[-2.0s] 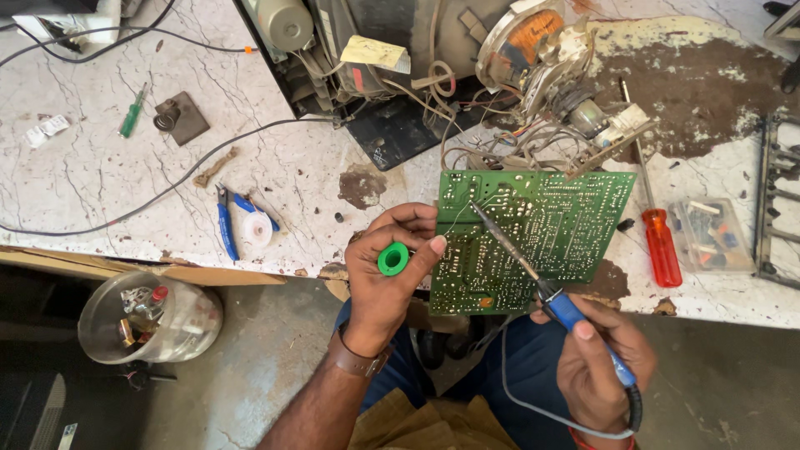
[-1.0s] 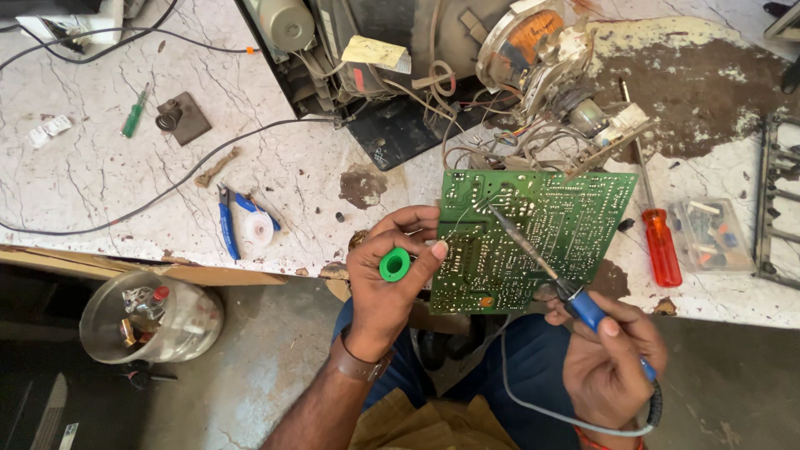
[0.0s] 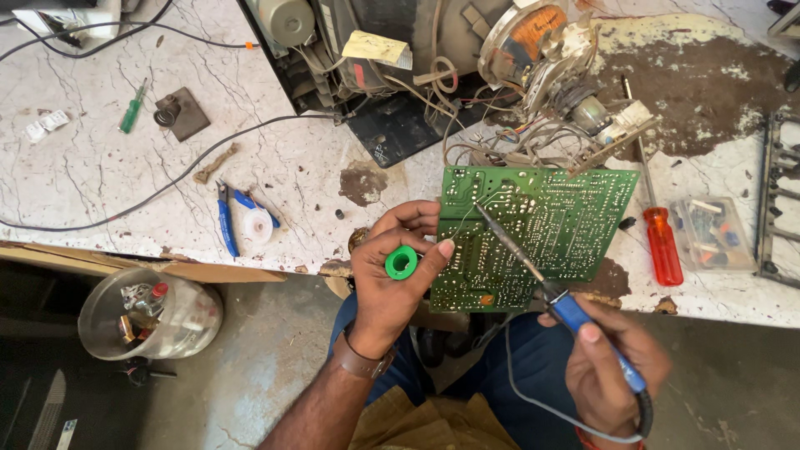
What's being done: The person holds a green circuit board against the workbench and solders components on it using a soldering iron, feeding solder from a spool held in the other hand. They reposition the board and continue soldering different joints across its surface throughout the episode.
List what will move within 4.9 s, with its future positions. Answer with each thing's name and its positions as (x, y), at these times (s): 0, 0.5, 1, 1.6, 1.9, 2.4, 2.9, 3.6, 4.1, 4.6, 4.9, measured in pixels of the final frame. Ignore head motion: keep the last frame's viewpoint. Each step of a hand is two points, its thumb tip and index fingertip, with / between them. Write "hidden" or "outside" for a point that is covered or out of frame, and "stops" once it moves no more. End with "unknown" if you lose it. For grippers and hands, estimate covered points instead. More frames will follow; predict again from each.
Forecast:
blue-handled soldering iron: (560, 302) (568, 293) (565, 297) (566, 296) (595, 300) (577, 303) (563, 313) (535, 325) (557, 311) (553, 313) (559, 306)
right hand: (590, 330)/(580, 306) (601, 319)/(582, 297) (599, 320)/(585, 296) (603, 321)/(587, 297) (634, 327)/(610, 301) (615, 332)/(600, 309) (588, 340)/(584, 316) (544, 342)/(555, 325) (581, 343)/(577, 316) (572, 340)/(574, 315) (593, 335)/(583, 312)

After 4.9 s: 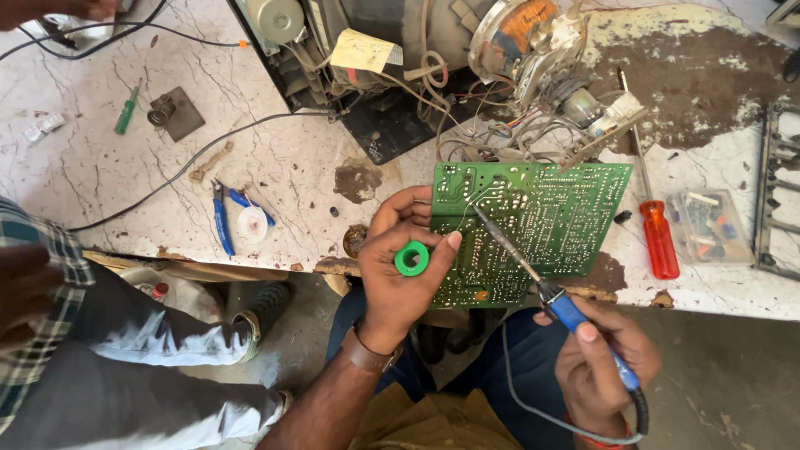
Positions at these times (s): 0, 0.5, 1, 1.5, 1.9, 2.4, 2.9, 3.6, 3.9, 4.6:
blue-handled soldering iron: (558, 301) (596, 297) (580, 289) (571, 291) (573, 286) (564, 294) (566, 290) (560, 294) (564, 291) (574, 295)
green solder spool: (411, 259) (424, 256) (435, 242) (435, 241) (436, 239) (437, 238) (437, 235) (444, 231) (443, 230) (435, 236)
left hand: (456, 238)/(446, 247) (466, 238)/(454, 242) (477, 226)/(467, 230) (475, 224)/(465, 227) (477, 224)/(465, 227) (478, 220)/(467, 223) (480, 217)/(466, 221) (483, 213)/(471, 213) (483, 212)/(471, 212) (477, 215)/(465, 216)
right hand: (591, 330)/(581, 307) (632, 331)/(612, 302) (616, 320)/(599, 298) (604, 318)/(588, 296) (608, 310)/(586, 291) (591, 321)/(583, 294) (598, 313)/(582, 288) (587, 319)/(578, 293) (592, 317)/(578, 292) (608, 323)/(592, 297)

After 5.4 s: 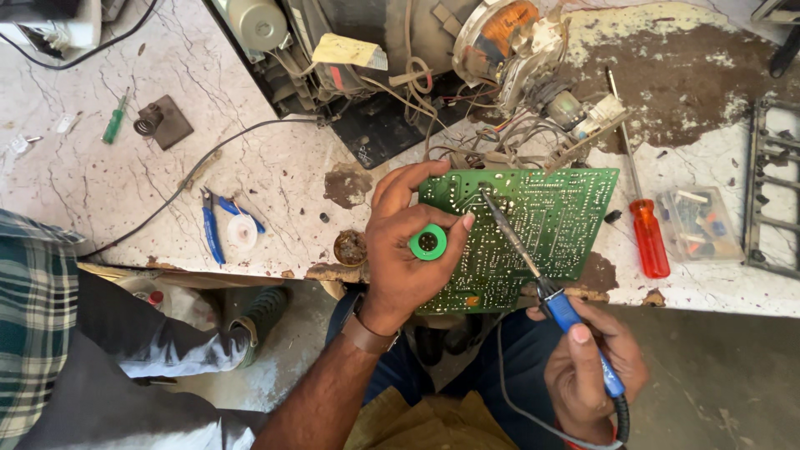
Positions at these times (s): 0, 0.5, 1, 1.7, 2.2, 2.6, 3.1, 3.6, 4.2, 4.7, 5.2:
blue-handled soldering iron: (554, 300) (578, 299) (568, 296) (569, 293) (560, 299) (568, 288) (564, 293) (563, 294) (574, 297) (506, 341) (500, 343)
green solder spool: (428, 243) (434, 241) (438, 236) (440, 234) (440, 232) (441, 230) (443, 229) (445, 228) (423, 251) (428, 393) (420, 379)
left hand: (468, 221)/(456, 224) (473, 222)/(462, 223) (476, 219)/(464, 219) (477, 215)/(465, 217) (475, 214)/(466, 215) (477, 212)/(468, 213) (477, 210)/(468, 211) (480, 208)/(468, 210) (465, 229)/(454, 230) (480, 412)/(463, 404) (464, 395)/(454, 388)
right hand: (583, 330)/(575, 306) (611, 326)/(596, 302) (601, 324)/(585, 302) (602, 321)/(586, 297) (588, 329)/(580, 302) (603, 311)/(583, 290) (599, 318)/(578, 298) (593, 321)/(578, 297) (613, 328)/(597, 302) (494, 407)/(521, 391) (496, 388)/(512, 390)

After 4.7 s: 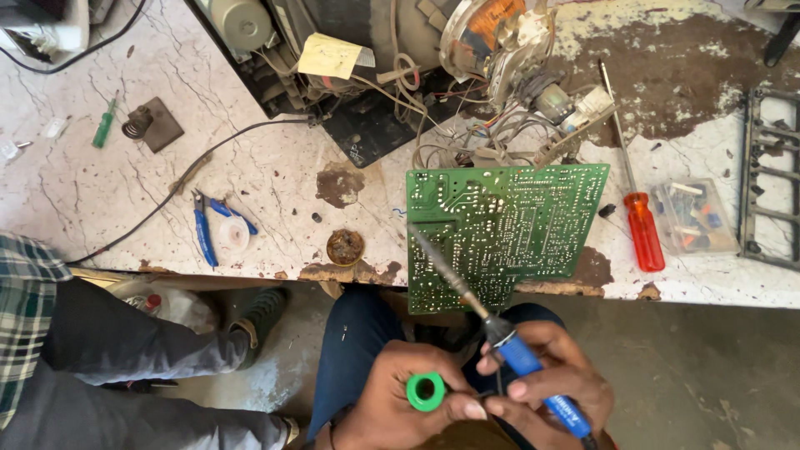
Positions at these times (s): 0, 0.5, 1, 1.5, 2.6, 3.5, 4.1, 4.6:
blue-handled soldering iron: (502, 337) (497, 340) (621, 309) (611, 303) (620, 304) (611, 312) (609, 314) (606, 317)
green solder spool: (425, 391) (417, 377) (389, 345) (394, 277) (418, 291) (414, 303) (406, 310) (405, 317)
left hand: (478, 409)/(460, 401) (462, 392)/(451, 385) (434, 327)/(424, 330) (433, 255)/(422, 256) (447, 267)/(441, 268) (444, 280)/(436, 279) (437, 282)/(427, 284) (436, 290)/(422, 293)
right hand: (491, 403)/(518, 387) (493, 385)/(509, 386) (615, 362)/(631, 356) (645, 342)/(644, 318) (662, 339)/(649, 318) (655, 347)/(642, 328) stops

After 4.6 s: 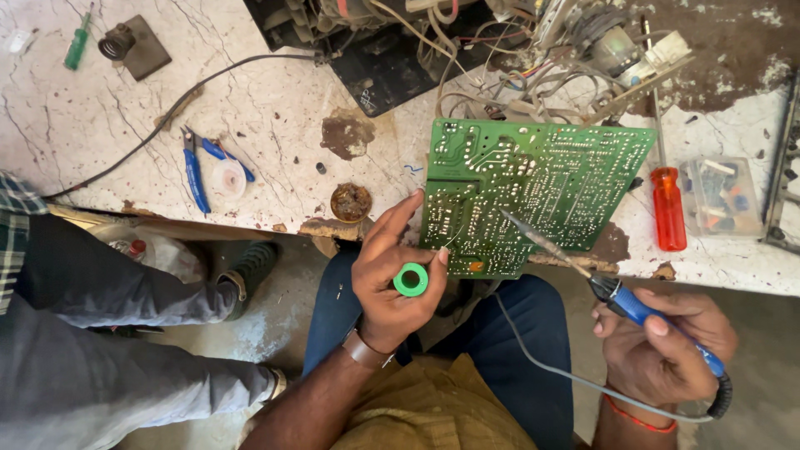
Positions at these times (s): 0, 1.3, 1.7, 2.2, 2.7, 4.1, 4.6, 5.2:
blue-handled soldering iron: (614, 294) (595, 328) (592, 317) (592, 316) (599, 308) stops
green solder spool: (410, 280) (434, 295) (445, 281) stops
left hand: (444, 254)/(430, 257) (464, 267)/(454, 267) (475, 256)/(467, 255) stops
right hand: (661, 329)/(644, 310) (633, 359)/(616, 338) (629, 347)/(612, 323) (623, 346)/(609, 323) (634, 337)/(615, 312) (628, 341)/(610, 316) (635, 336)/(612, 312) (639, 335)/(616, 317)

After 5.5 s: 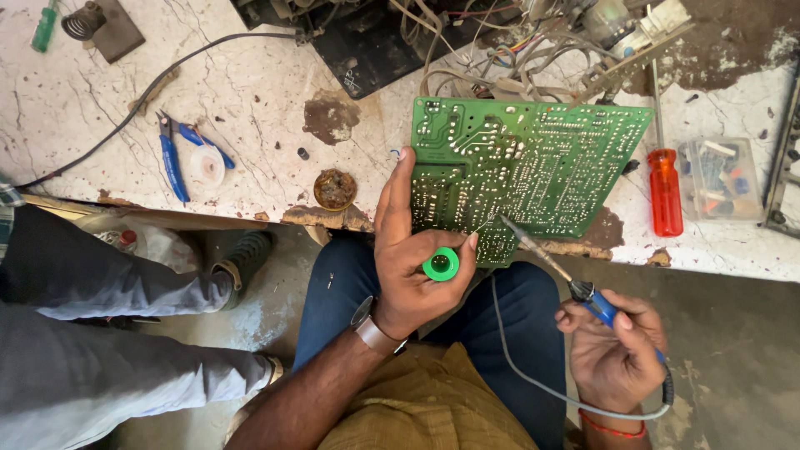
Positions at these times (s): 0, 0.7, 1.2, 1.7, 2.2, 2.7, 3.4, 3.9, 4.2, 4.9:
blue-handled soldering iron: (588, 296) (582, 297) (581, 299) (578, 300) (572, 309) (585, 305) (577, 301) stops
right hand: (627, 323)/(604, 300) (617, 326)/(597, 300) (622, 324)/(598, 302) (613, 331)/(594, 305) (599, 340)/(589, 315) (623, 335)/(600, 309) (611, 335)/(597, 310) stops

